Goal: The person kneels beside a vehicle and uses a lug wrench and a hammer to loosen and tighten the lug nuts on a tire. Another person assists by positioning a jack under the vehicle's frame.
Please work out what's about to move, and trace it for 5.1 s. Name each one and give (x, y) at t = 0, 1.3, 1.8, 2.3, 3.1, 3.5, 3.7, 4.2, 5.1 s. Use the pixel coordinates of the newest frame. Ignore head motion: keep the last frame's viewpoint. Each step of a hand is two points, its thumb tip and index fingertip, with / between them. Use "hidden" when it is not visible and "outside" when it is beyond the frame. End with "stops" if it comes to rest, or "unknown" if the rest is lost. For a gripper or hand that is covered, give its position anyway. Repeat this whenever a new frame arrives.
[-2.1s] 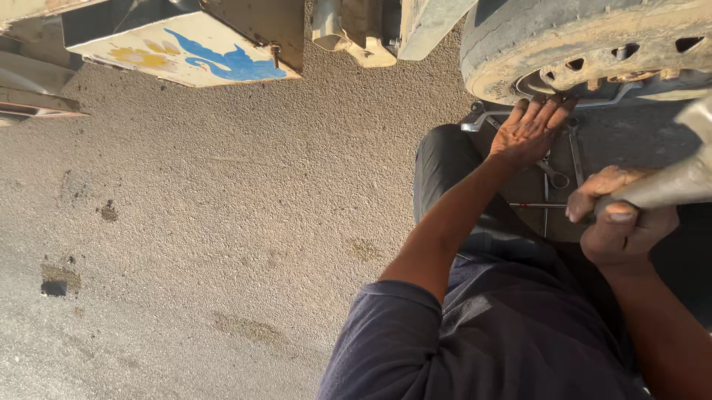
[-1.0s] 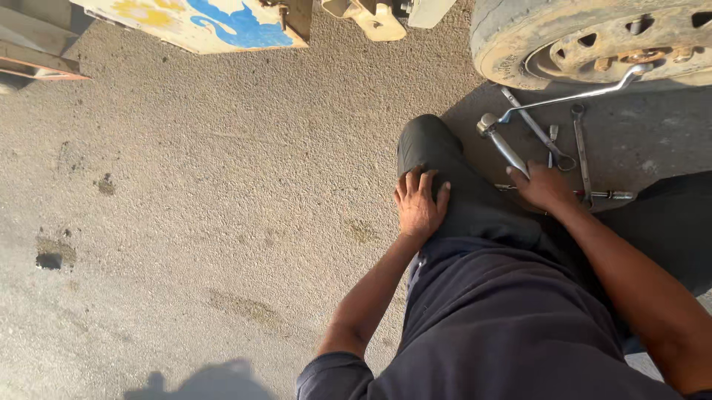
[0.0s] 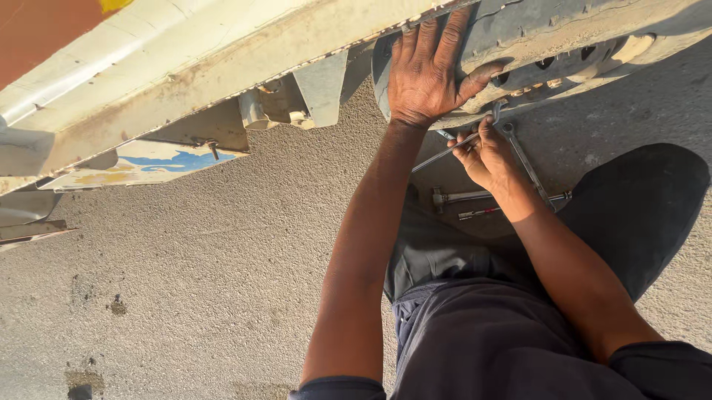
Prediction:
silver offset ring wrench: (458, 144) (448, 144) (448, 144) (448, 144) (448, 144) (448, 144) (448, 144) (469, 138) (467, 125)
metal-handled hammer: (471, 196) (472, 196) (480, 163) (445, 153) (484, 218) (449, 188) (466, 167) (471, 194) (471, 194)
left hand: (500, 73)/(462, 3) (505, 76)/(466, 10) (421, 109)/(399, 79) (406, 166)/(381, 137) (417, 176)/(388, 144) (418, 176)/(398, 155) (414, 170)/(397, 157) (405, 170)/(397, 160) (423, 144)/(417, 142)
right hand: (489, 117)/(475, 130) (467, 203)/(473, 181) (471, 185)/(487, 181) (439, 173)/(458, 177) (445, 203)/(461, 191) (448, 208)/(469, 201) (463, 188)/(483, 178) (488, 133)/(509, 121) (508, 94)/(491, 110)

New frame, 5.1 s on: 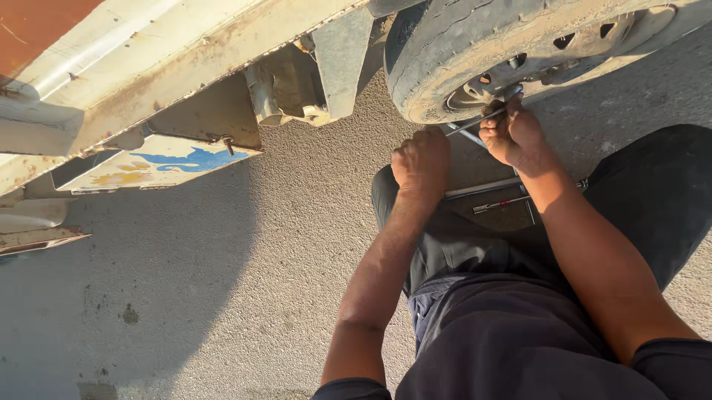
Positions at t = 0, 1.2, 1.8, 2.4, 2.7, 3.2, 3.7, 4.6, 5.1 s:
silver offset ring wrench: (478, 120) (470, 128) (509, 133) (502, 109) (506, 102) (499, 110) (525, 102) (523, 95) (516, 111)
left hand: (434, 143)/(428, 142) (433, 203)/(410, 180) (473, 168)/(470, 144) (504, 12)/outside (504, 13)/outside (505, 12)/outside (500, 12)/outside (498, 13)/outside (490, 20)/outside
right hand: (515, 92)/(499, 108) (522, 91)/(503, 103) (565, 81)/(543, 100) (556, 70)/(531, 89) (558, 70)/(536, 79) (429, 139)/(434, 138) (506, 107)/(506, 109) (538, 86)/(522, 95) (507, 97)/(500, 97)

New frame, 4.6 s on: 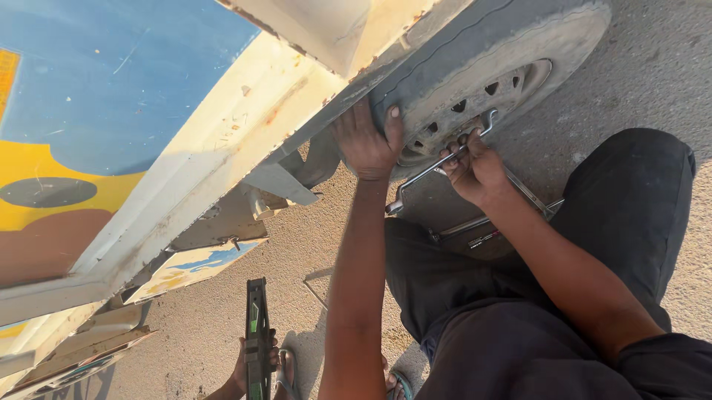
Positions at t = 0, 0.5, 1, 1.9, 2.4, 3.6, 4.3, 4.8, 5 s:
silver offset ring wrench: (442, 162) (451, 163) (452, 160) (448, 138) (478, 162) (445, 158) (473, 153) (458, 163) (443, 162)
left hand: (395, 107)/(362, 84) (392, 114)/(355, 89) (393, 107)/(354, 84) (400, 96)/(366, 83) (406, 122)/(393, 99) (402, 115)/(379, 93) (399, 119)/(380, 99) (400, 112)/(374, 91) (399, 115)/(376, 92)
right hand: (476, 129)/(463, 142) (456, 140)/(452, 139) (476, 126)/(469, 136) (414, 143)/(416, 148) (445, 184)/(462, 177) (448, 139)/(440, 149) (471, 148)/(468, 152) (480, 134)/(468, 150) (467, 133)/(452, 147)

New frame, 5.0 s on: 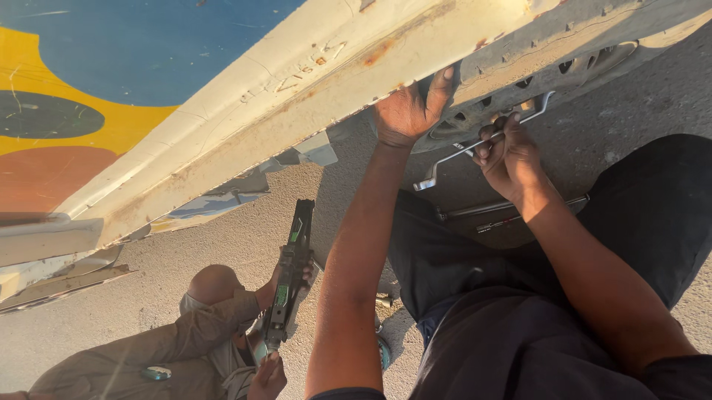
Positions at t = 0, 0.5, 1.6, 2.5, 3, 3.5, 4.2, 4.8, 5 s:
silver offset ring wrench: (483, 141) (485, 144) (519, 137) (510, 160) (501, 150) (496, 137) (487, 163) (491, 132) (477, 128)
left hand: (450, 78)/(428, 45) (439, 90)/(439, 71) (502, 176)/(474, 128) (480, 185)/(470, 179) (486, 178)/(469, 167) (451, 166)/(448, 162) (458, 193)/(447, 191) (480, 158)/(449, 152) (448, 155)/(425, 150)
right hand: (517, 112)/(496, 125) (419, 165)/(423, 166) (517, 114)/(505, 124) (506, 151)/(498, 158) (517, 130)/(501, 142) (498, 128)/(489, 132) (502, 141)/(490, 154) (513, 106)/(491, 120) (496, 107)/(479, 114)

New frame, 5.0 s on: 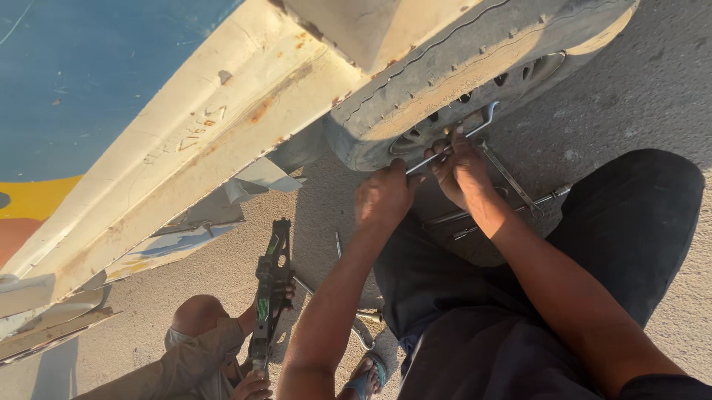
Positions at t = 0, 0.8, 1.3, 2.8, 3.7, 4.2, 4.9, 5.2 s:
silver offset ring wrench: (445, 150) (467, 166) (446, 160) (445, 176) (457, 183) (449, 152) (449, 174) (450, 162)
left hand: (420, 178)/(398, 175) (438, 202)/(427, 201) (426, 182)/(404, 187) (422, 205)/(415, 198) (436, 211)/(427, 208) (425, 186)/(411, 179) (430, 199)/(418, 195) (427, 192)/(410, 179)
right hand: (460, 129)/(446, 136) (475, 148)/(466, 156) (462, 135)/(448, 144) (485, 135)/(470, 152) (492, 140)/(479, 157) (488, 118)/(475, 135) (478, 139)/(465, 150) (487, 130)/(473, 143)

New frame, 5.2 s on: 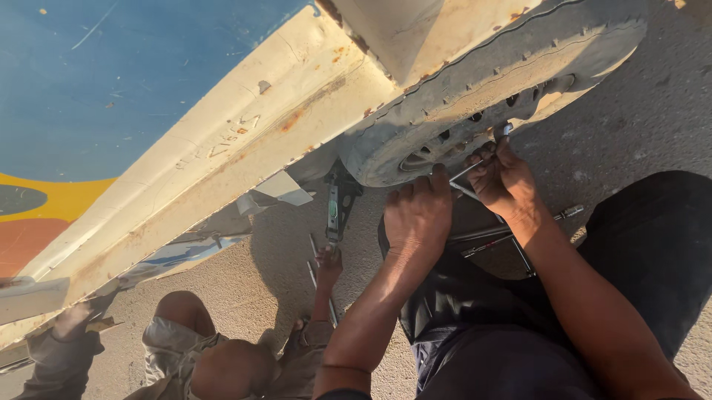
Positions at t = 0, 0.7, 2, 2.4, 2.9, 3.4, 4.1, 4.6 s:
left hand: (446, 197)/(429, 183) (458, 196)/(447, 190) (444, 193)/(430, 177) (482, 175)/(472, 165) (435, 199)/(427, 181) (440, 177)/(434, 170) (466, 190)/(459, 187) (440, 189)/(431, 175)
right hand: (507, 138)/(492, 150) (498, 142)/(486, 154) (499, 136)/(486, 153) (488, 142)/(488, 149) (501, 141)/(486, 156) (498, 142)/(484, 150) (482, 151)/(479, 153) (505, 132)/(490, 143)

